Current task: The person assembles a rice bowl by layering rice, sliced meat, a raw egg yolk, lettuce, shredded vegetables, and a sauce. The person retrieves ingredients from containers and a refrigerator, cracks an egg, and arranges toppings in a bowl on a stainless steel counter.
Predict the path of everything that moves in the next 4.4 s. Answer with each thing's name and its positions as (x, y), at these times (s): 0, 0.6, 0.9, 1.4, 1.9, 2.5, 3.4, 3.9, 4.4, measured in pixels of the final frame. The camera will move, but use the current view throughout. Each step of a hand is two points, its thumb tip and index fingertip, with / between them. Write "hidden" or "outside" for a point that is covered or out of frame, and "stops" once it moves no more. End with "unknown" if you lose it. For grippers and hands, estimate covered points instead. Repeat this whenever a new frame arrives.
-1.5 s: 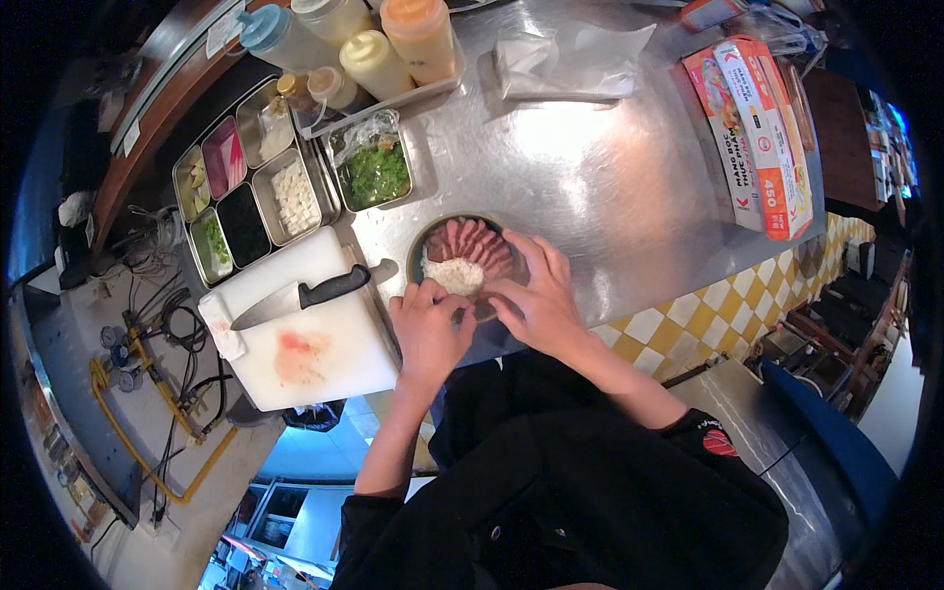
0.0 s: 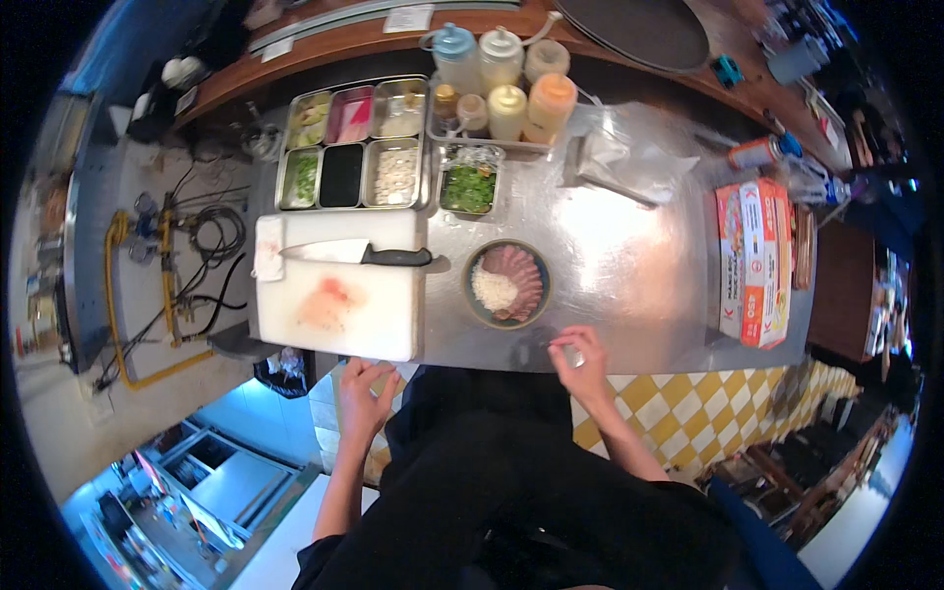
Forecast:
left hand: (397, 377)/(392, 370) (272, 275)/(270, 269) (292, 264)/(294, 265) (291, 264)/(292, 262) (294, 266)/(295, 264) (292, 262)/(293, 257) (253, 403)/(245, 396) (265, 424)/(255, 418) (212, 467)/(193, 455)
right hand: (552, 349)/(554, 344) (304, 277)/(310, 270) (313, 262)/(318, 257) (310, 256)/(316, 249) (316, 256)/(320, 254) (320, 260)/(321, 254) unknown

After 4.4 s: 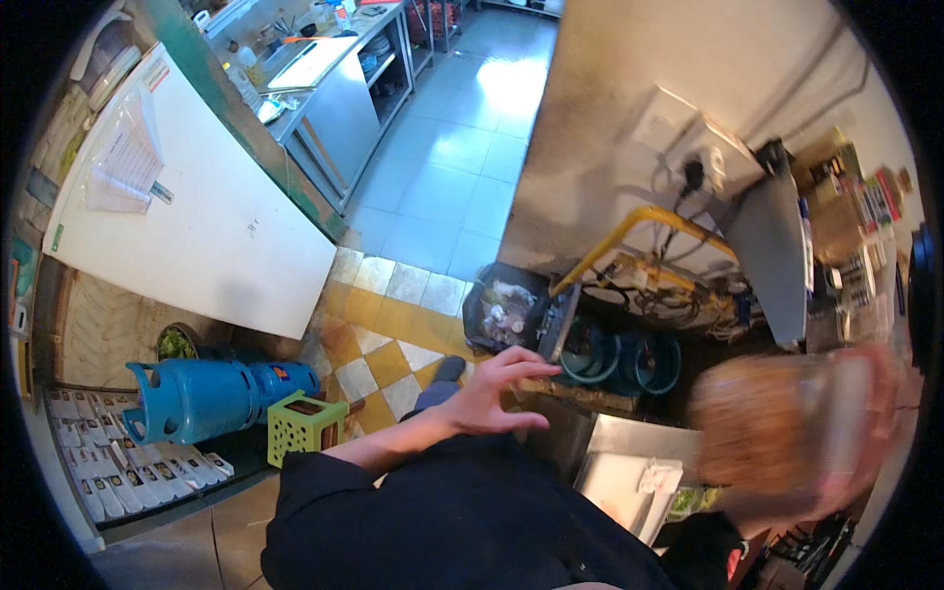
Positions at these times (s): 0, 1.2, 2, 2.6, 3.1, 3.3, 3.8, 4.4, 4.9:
clear jar with white lid: (774, 423) (470, 10) (479, 8) outside (493, 1) (494, 1) (494, 0) outside outside
left hand: (542, 430)/(557, 364) (457, 18)/(465, 8) (484, 1)/(465, 6) outside outside/(479, 2) outside/(479, 2) outside/(480, 1) outside outside
right hand: (817, 448)/(895, 365) (464, 5)/outside (470, 17)/(470, 15) (456, 12)/(453, 10) (454, 9)/(452, 8) (455, 10)/(453, 9) (455, 13)/(453, 12) outside/(471, 1) (450, 22)/(455, 22)

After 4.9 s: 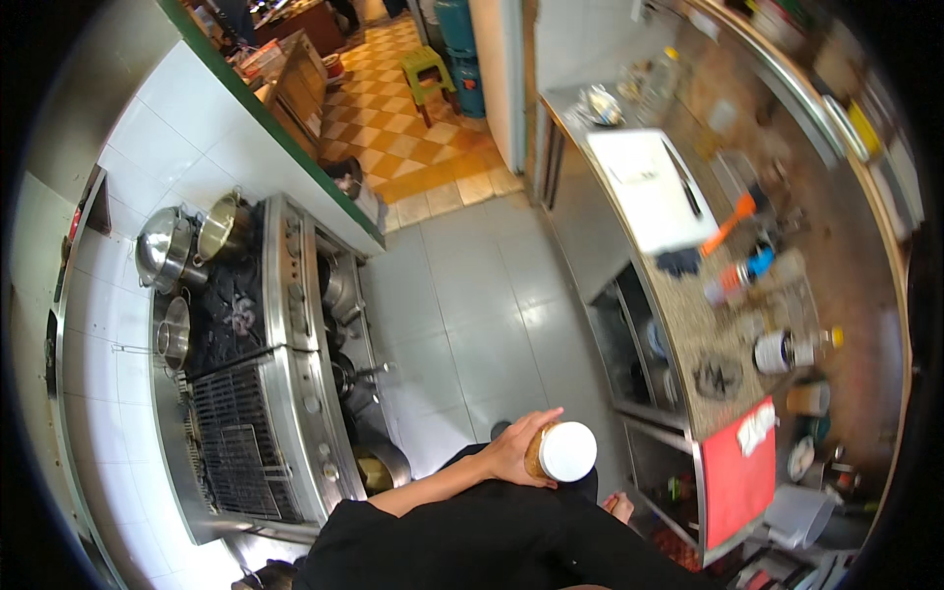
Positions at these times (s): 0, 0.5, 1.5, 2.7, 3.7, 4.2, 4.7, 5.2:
clear jar with white lid: (559, 451) (380, 162) (274, 75) (260, 78) stops
brown egg: hidden hidden hidden (285, 74) (289, 76) (290, 74) (279, 92) (284, 142)
left hand: (555, 483)/(561, 410) (396, 185)/(366, 163) (286, 74)/(267, 80) (322, 99)/(321, 105) (320, 99)/(321, 104) (318, 100)/(319, 107) (278, 85)/(269, 91) (286, 139)/(281, 147)
right hand: (622, 491)/(614, 498) (499, 173)/(501, 178) (339, 69)/(339, 69) (283, 77)/(284, 71) (287, 80)/(288, 75) (288, 77)/(289, 73) (277, 92)/(276, 96) (283, 140)/(285, 146)

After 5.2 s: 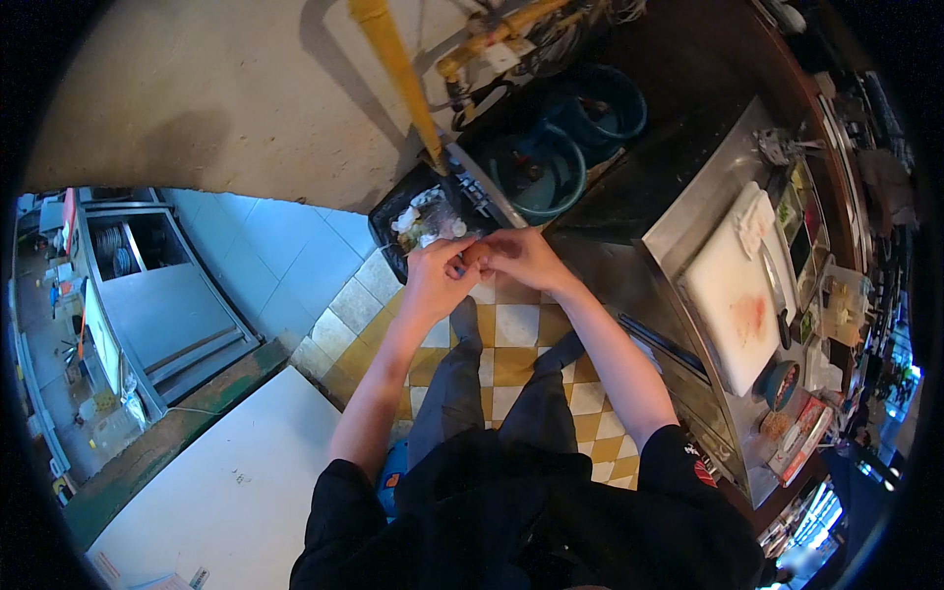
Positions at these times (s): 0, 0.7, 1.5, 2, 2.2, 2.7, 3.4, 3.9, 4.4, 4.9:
brown egg: (478, 255) (431, 236) (432, 231) (431, 225) (429, 227) (419, 228) (407, 224) hidden hidden hidden
raw egg yolk: hidden hidden hidden hidden (435, 227) (427, 226) (440, 231) (456, 231) (457, 236) (422, 219)
left hand: (475, 266)/(473, 238) (435, 240)/(426, 220) (443, 238)/(431, 219) (433, 234)/(423, 215) (427, 235)/(422, 216) (417, 236)/(411, 217) (409, 233)/(401, 213) (414, 253)/(410, 240) (420, 238)/(419, 232) (429, 248)/(431, 228)
right hand: (483, 259)/(475, 247) (433, 235)/(433, 233) (431, 239)/(440, 231) (430, 234)/(433, 221) (449, 221)/(445, 205) (448, 193)/(428, 211) (449, 199)/(423, 216) (465, 199)/(441, 219) (464, 202)/(441, 227) (434, 185)/(401, 206)

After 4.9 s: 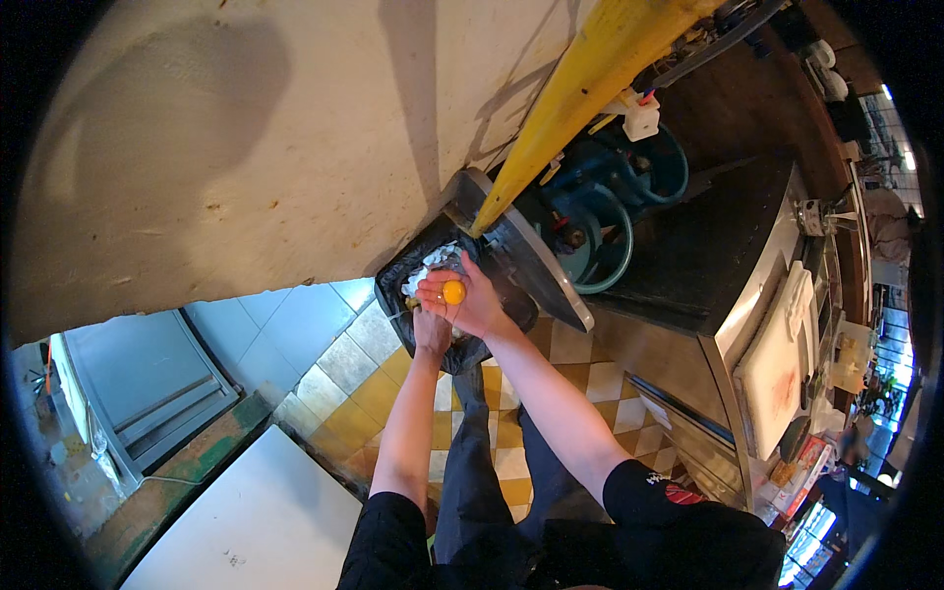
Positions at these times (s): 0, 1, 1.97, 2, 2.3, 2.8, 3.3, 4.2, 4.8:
raw egg yolk: (453, 292) (484, 301) (501, 346) (502, 349) (510, 370) (795, 457) (790, 436) stops
left hand: (445, 313)/(449, 290) (435, 311)/(432, 298) (415, 452)/(407, 441) (408, 465)/(398, 454) (395, 465)/(387, 451) (525, 440)/(520, 426) (554, 473)/(547, 462) stops
right hand: (469, 250)/(428, 274) (492, 271)/(466, 287) (432, 284)/(425, 301) (426, 289)/(419, 307) (514, 342)/(494, 361) (799, 440)/(791, 441) (788, 427)/(783, 430) (797, 443)/(795, 439) (791, 448)/(789, 441)

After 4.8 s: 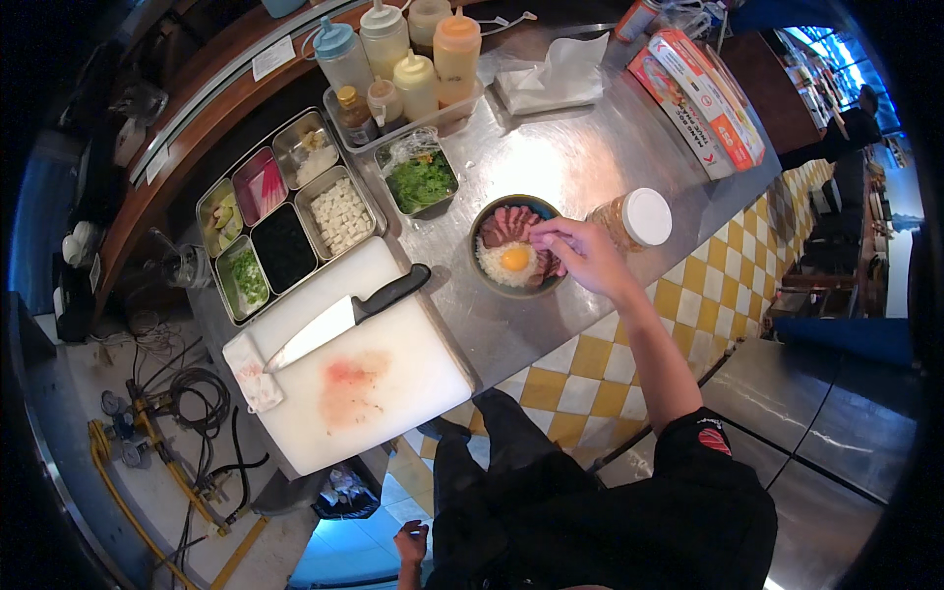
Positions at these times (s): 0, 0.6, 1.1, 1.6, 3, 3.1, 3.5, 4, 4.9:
left hand: (426, 525)/(420, 522) (438, 533)/(436, 532) (464, 581)/(465, 584) (287, 500)/(277, 490) (245, 334)/(243, 323) (237, 340)/(234, 327) (470, 306)/(440, 288) (464, 277)/(457, 274) (471, 262)/(461, 262)
right hand: (547, 239)/(535, 234) (401, 473)/(393, 484) (337, 517)/(335, 503) (262, 470)/(248, 435) (266, 411)/(272, 400) (283, 427)/(282, 406) (546, 305)/(555, 290) (534, 278)/(539, 253) (533, 273)/(534, 258)

